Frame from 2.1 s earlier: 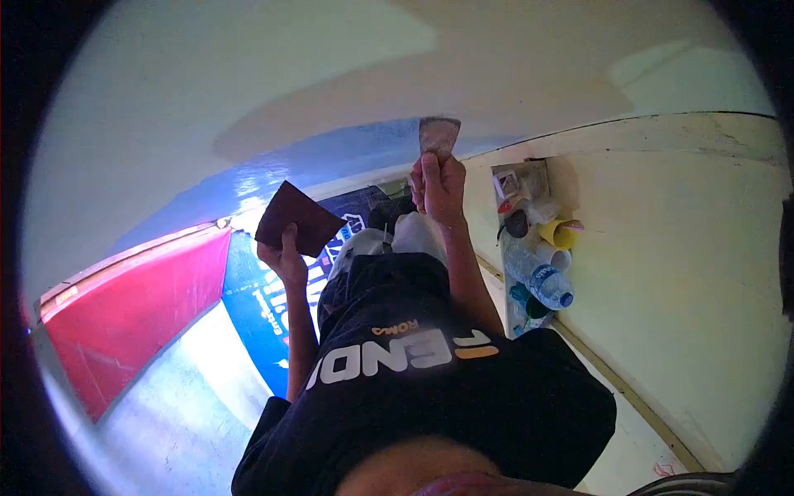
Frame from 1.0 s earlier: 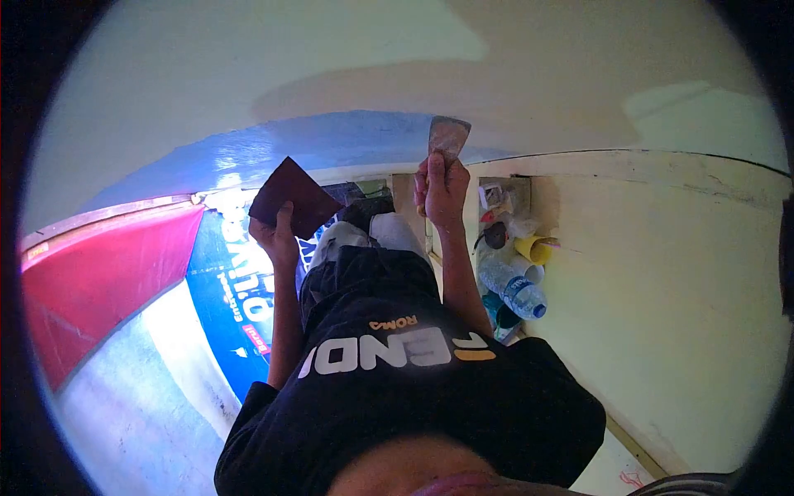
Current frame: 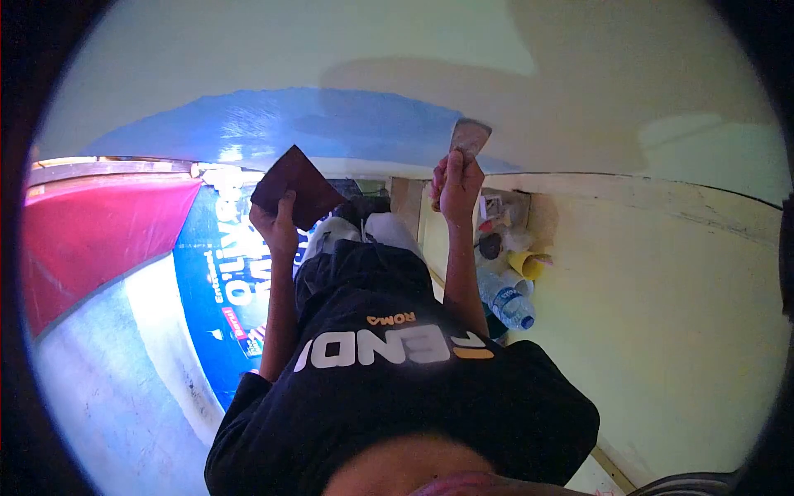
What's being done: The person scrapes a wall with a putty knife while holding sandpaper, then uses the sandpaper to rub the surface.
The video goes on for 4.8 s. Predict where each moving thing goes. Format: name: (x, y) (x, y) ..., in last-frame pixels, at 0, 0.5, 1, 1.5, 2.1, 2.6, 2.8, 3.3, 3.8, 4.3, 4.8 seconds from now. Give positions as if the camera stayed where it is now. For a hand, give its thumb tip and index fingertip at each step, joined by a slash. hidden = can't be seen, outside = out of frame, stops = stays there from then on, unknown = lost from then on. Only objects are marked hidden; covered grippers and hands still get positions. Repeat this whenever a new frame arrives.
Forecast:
metal putty knife: (466, 143) (463, 140) (462, 137) (463, 139) (439, 151) (475, 148) (461, 127) (467, 130) (462, 132) (450, 154) (443, 150)
dark red sandpaper sheet: (298, 188) (301, 188) (299, 190) (300, 189) (301, 186) (315, 179) (313, 182) (306, 185) (314, 181) (324, 172) (340, 188)
left hand: (290, 194)/(281, 183) (293, 192)/(283, 178) (291, 193)/(284, 181) (294, 192)/(284, 180) (294, 190)/(287, 179) (308, 182)/(302, 168) (306, 187)/(301, 172) (299, 190)/(291, 176) (307, 183)/(300, 171) (318, 176)/(310, 161) (333, 193)/(327, 178)
right hand: (455, 151)/(444, 167) (450, 148)/(441, 162) (447, 148)/(437, 164) (452, 148)/(440, 163) (434, 164)/(425, 177) (464, 154)/(452, 169) (450, 139)/(438, 153) (454, 138)/(439, 155) (449, 139)/(436, 154) (445, 162)/(438, 177) (436, 159)/(425, 170)

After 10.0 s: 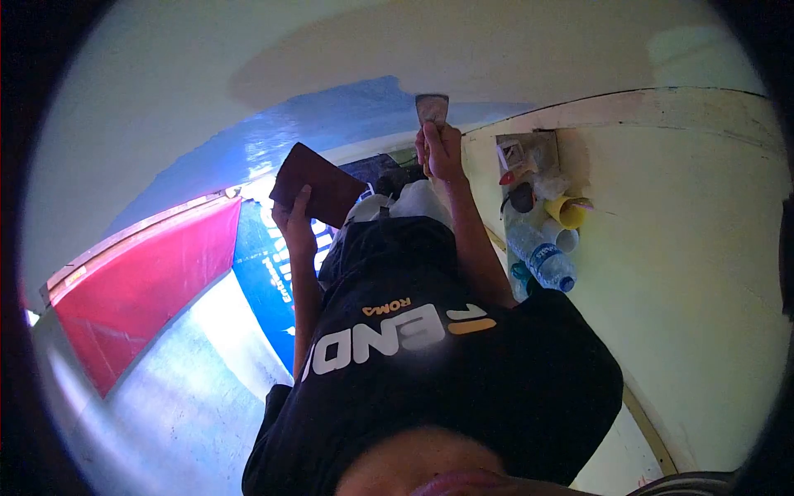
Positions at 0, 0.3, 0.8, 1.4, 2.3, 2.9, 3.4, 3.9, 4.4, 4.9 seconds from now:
right hand: (429, 123)/(421, 144) (426, 123)/(421, 142) (422, 123)/(416, 143) (418, 127)/(416, 147) (425, 117)/(419, 141) (419, 119)/(415, 144) (422, 124)/(419, 150) (422, 124)/(422, 148) (416, 122)/(417, 147) (412, 122)/(413, 148)

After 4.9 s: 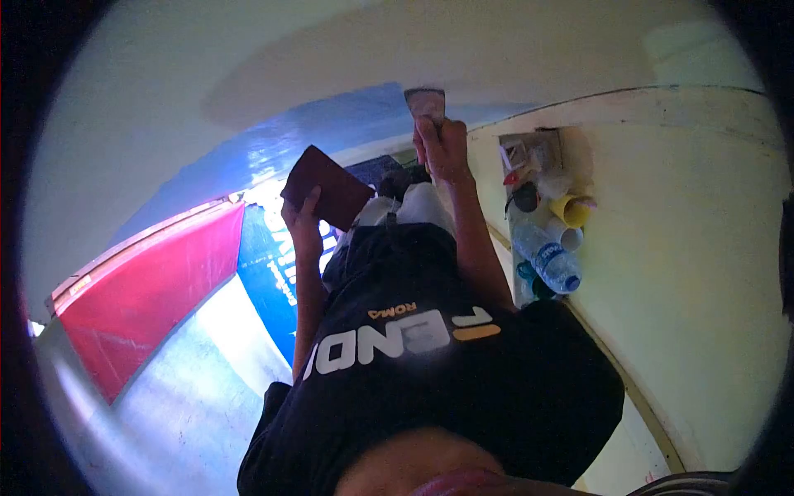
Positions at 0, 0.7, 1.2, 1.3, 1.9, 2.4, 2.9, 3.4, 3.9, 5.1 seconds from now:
metal putty knife: (427, 110) (436, 113) (438, 113) (442, 115) (438, 116) stops
right hand: (420, 126)/(421, 152) (429, 123)/(431, 149) (433, 123)/(434, 147) (436, 125)/(436, 150) (431, 124)/(429, 151) (427, 122)/(423, 145) stops

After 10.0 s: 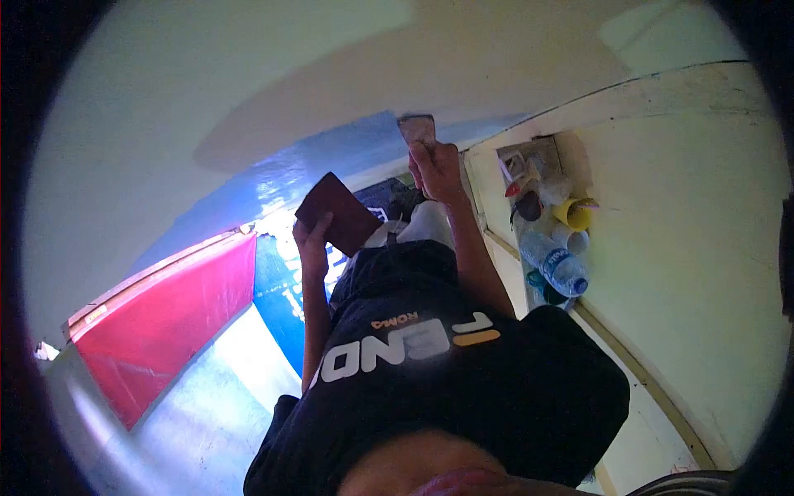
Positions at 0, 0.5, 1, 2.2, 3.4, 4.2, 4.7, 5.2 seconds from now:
left hand: (330, 218)/(323, 205) (327, 222)/(320, 207) (324, 220)/(318, 208) (329, 225)/(322, 213) (330, 220)/(325, 210) (330, 223)/(325, 211) (330, 226)/(325, 214) (326, 232)/(321, 221)

